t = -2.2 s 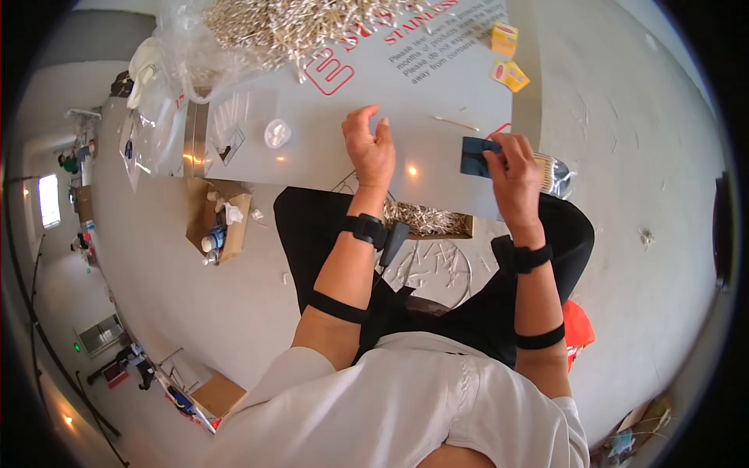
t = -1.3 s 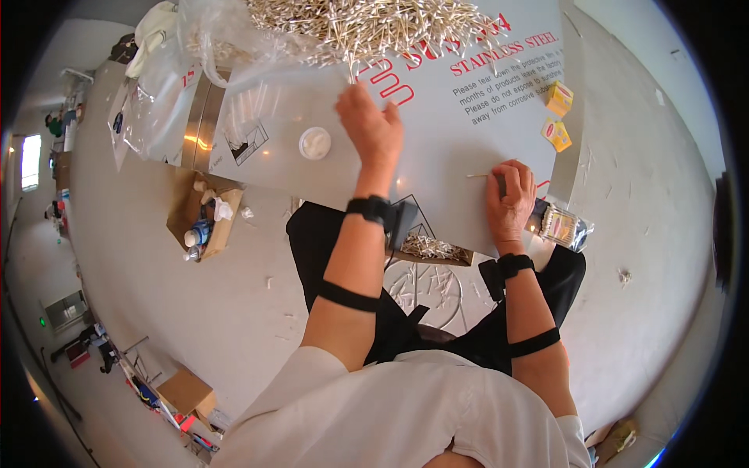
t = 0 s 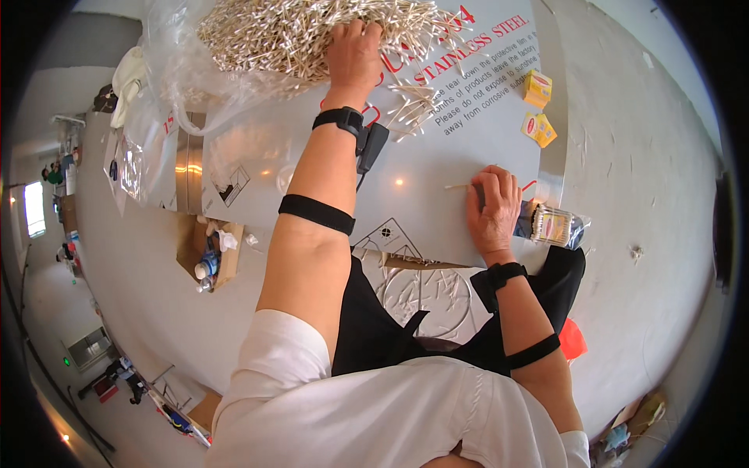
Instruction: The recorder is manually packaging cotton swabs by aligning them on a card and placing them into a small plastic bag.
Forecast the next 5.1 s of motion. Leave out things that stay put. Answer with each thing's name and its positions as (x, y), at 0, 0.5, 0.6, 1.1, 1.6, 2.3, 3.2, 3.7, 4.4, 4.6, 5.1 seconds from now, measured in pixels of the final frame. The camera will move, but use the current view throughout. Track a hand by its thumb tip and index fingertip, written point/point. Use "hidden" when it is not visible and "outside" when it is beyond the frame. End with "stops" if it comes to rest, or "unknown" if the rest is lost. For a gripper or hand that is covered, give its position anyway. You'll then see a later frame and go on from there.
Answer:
loose handful of cotton swabs: (413, 108) (422, 103) (420, 100) (423, 118) (423, 118) (439, 131) (454, 154) stops
single cotton swab: hidden hidden hidden hidden hidden hidden hidden hidden (484, 184) (487, 199) (433, 285)
left hand: (369, 44)/(379, 28) (403, 106)/(411, 89) (407, 119)/(409, 94) (392, 157)/(390, 129) (379, 159)/(382, 136) (420, 177)/(435, 159) (465, 163)/(473, 160) (447, 200)/(451, 191) (445, 184)/(449, 174) (431, 186)/(440, 174) (401, 187)/(407, 178)
right hand: (475, 189)/(478, 181) (472, 187)/(477, 181) (473, 188)/(477, 182) (468, 192)/(471, 189) (462, 194)/(464, 192) (466, 213)/(470, 214) (481, 220)/(487, 215) (492, 215)/(497, 207) (492, 202)/(495, 202) (504, 199)/(504, 201) (456, 279)/(455, 278)

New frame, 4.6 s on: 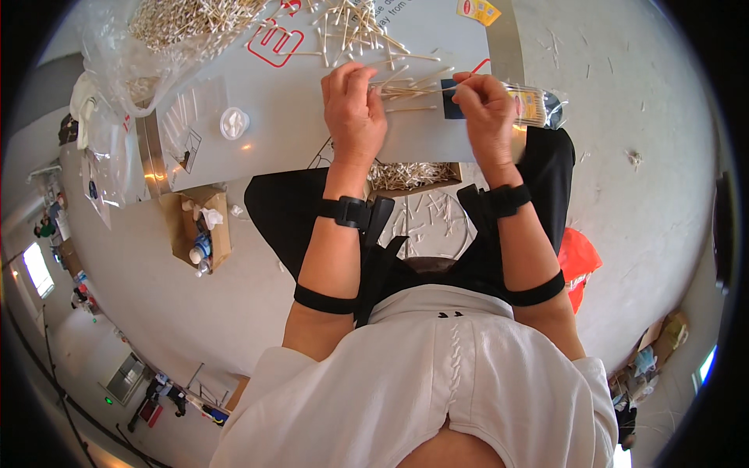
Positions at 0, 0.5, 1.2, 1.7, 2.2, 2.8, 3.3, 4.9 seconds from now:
single cotton swab: (439, 90) (398, 190) hidden hidden hidden hidden hidden hidden
left hand: (374, 91)/(376, 73) (344, 101)/(345, 88) (343, 89)/(344, 74) (351, 93)/(356, 84) (371, 85)/(371, 83) (366, 89)/(367, 83) (335, 104)/(327, 112) (389, 64)/(378, 64)
right hand: (457, 85)/(458, 89) (422, 178)/(422, 179) (430, 124)/(432, 116) (427, 127)/(431, 123) stops

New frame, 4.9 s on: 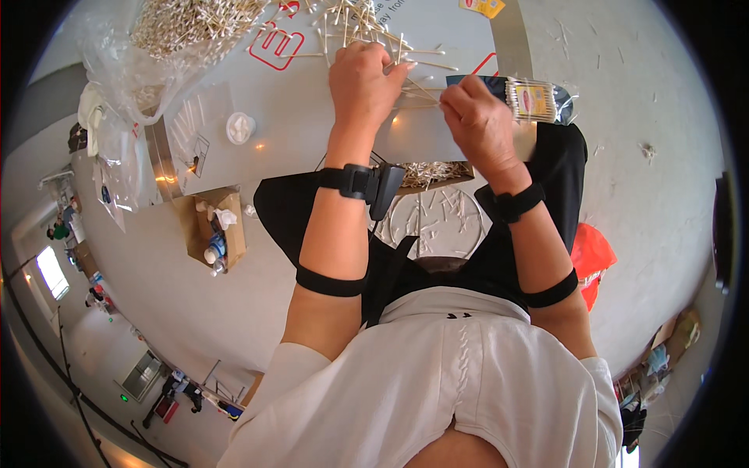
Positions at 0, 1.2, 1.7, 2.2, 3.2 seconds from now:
row of cotton swabs: (421, 94) (423, 99) (424, 109) stops
left hand: (395, 61)/(384, 61) (395, 77)/(392, 77) (383, 87)/(384, 87) (389, 78)/(373, 83) (408, 156)/(403, 149)
right hand: (449, 105)/(453, 106) (440, 123)/(440, 120) (440, 122)/(447, 119) stops

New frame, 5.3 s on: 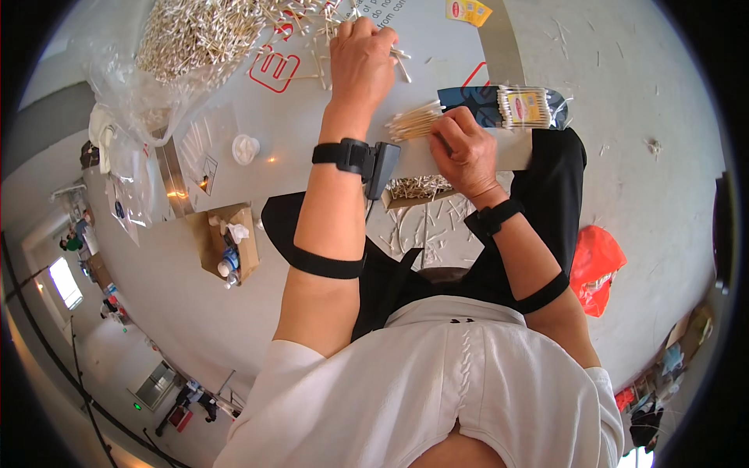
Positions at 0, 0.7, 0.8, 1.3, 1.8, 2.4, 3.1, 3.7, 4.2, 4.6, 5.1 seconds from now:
row of cotton swabs: (414, 121) (419, 121) (418, 120) (415, 121) (420, 112) (424, 117) (419, 117) (419, 113) (421, 106) (428, 109) (428, 115)
left hand: (387, 51)/(393, 41) (403, 78)/(407, 72) (405, 74)/(407, 64) (391, 67)/(397, 61) (410, 124)/(402, 93) (433, 136)/(396, 90) (375, 112)/(365, 84) (400, 110)/(393, 89) (433, 132)/(403, 90) (441, 128)/(410, 80) (386, 99)/(369, 67)
right hand: (435, 135)/(440, 133) (436, 134)/(440, 133) (435, 134)/(439, 132) (436, 134)/(439, 133) (440, 131)/(441, 129) (470, 104)/(465, 84) (456, 88)/(446, 66) (469, 95)/(459, 83) (472, 95)/(461, 82) (478, 92)/(463, 75) (466, 87)/(456, 65)

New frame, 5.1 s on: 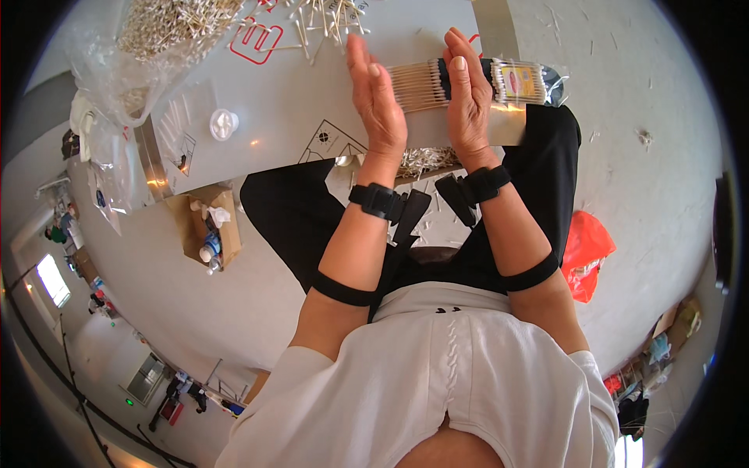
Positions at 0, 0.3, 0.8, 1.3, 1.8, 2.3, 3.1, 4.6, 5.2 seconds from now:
row of cotton swabs: (417, 85) (418, 86) (420, 83) (421, 80) (419, 81) (425, 79) (428, 82) stops
left hand: (373, 67)/(356, 37) (363, 64)/(358, 35) (400, 108)/(365, 71) (430, 111)/(396, 62) (409, 112)/(360, 69) (436, 104)/(414, 51) (448, 116)/(420, 64) unknown
right hand: (458, 58)/(448, 36) (459, 57)/(448, 34) (479, 92)/(476, 77) (471, 115)/(467, 109) (468, 116)/(465, 111) (473, 112)/(471, 104) (456, 105)/(452, 100) (451, 89)/(450, 79) (450, 87)/(448, 79)

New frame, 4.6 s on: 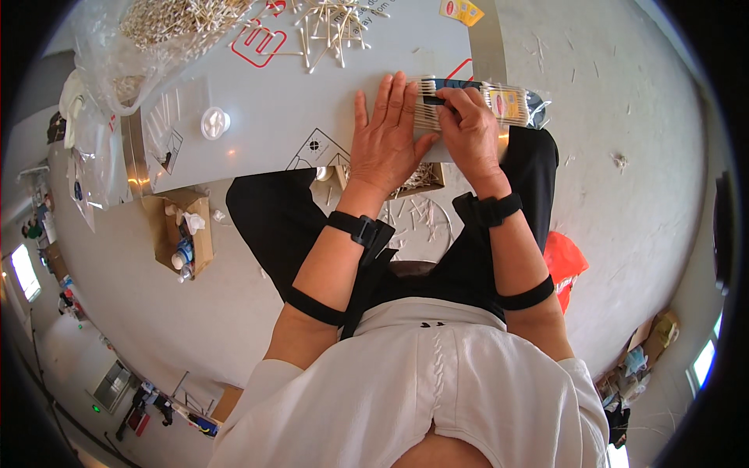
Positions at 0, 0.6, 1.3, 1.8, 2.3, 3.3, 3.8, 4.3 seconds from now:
row of cotton swabs: (423, 104) (423, 104) (421, 105) (421, 107) (426, 102) (463, 99) (469, 100) (476, 98)
right hand: (440, 108)/(440, 99) (439, 106)/(438, 98) (438, 88)/(434, 82) (440, 130)/(433, 89) (491, 114)/(513, 78) (488, 123)/(504, 81) (531, 100)/(527, 93) (523, 85)/(505, 79)

